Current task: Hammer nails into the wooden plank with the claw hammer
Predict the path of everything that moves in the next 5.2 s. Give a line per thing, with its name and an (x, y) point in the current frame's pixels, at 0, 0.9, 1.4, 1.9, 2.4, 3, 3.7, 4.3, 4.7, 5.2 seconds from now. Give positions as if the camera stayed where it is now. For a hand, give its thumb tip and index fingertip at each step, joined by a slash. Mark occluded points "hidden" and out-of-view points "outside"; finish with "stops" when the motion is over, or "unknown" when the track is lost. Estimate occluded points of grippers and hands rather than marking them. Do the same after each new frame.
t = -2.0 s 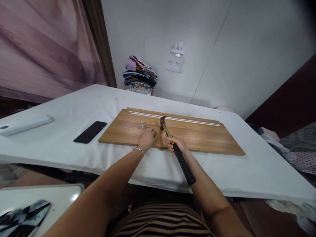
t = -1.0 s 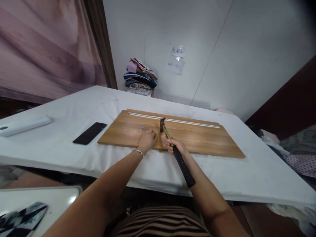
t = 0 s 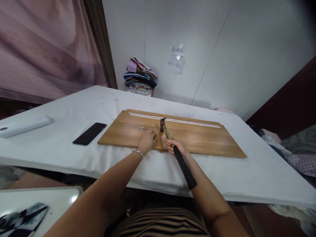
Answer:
claw hammer with black and yellow handle: (175, 149) (175, 150) (175, 149) (175, 150) (176, 149) (181, 147) (197, 153) stops
left hand: (156, 136)/(156, 140) (156, 136)/(156, 140) (156, 136)/(156, 140) (156, 136)/(156, 140) (156, 136)/(156, 141) (156, 137)/(156, 141) (141, 129)/(142, 130) unknown
right hand: (166, 141)/(168, 140) (166, 142)/(168, 141) (166, 142)/(168, 140) (167, 142)/(170, 141) (167, 142)/(169, 140) (173, 139)/(173, 135) (189, 141)/(194, 145) (192, 140)/(192, 139) stops

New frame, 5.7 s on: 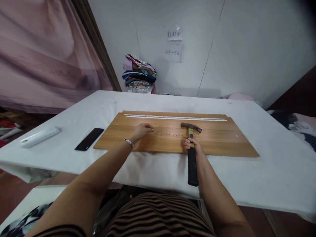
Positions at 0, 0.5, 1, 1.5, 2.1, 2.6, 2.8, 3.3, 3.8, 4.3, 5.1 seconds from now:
claw hammer with black and yellow handle: (192, 150) (191, 150) (191, 149) (191, 152) (189, 155) (183, 157) (176, 158) (170, 160) stops
left hand: (155, 130)/(152, 130) (157, 131)/(156, 131) (157, 132)/(157, 132) (158, 133)/(158, 133) (155, 136)/(155, 132) stops
right hand: (186, 139)/(188, 137) (185, 138)/(187, 137) (186, 138)/(187, 137) (185, 140)/(185, 138) (181, 145)/(180, 141) (173, 147)/(174, 143) (166, 149)/(167, 145) (161, 149)/(165, 147) stops

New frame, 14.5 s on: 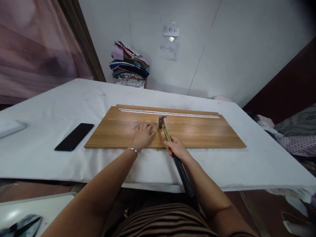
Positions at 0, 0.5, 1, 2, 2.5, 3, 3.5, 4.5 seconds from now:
claw hammer with black and yellow handle: (173, 153) (173, 153) (170, 149) (133, 153) (138, 152) (139, 152) stops
left hand: (154, 132)/(154, 129) (154, 131)/(154, 129) (160, 127)/(162, 132) (154, 127)/(154, 134) (157, 126)/(156, 132) stops
right hand: (163, 142)/(168, 144) (163, 142)/(168, 144) (161, 137)/(164, 137) (205, 127)/(207, 126) stops

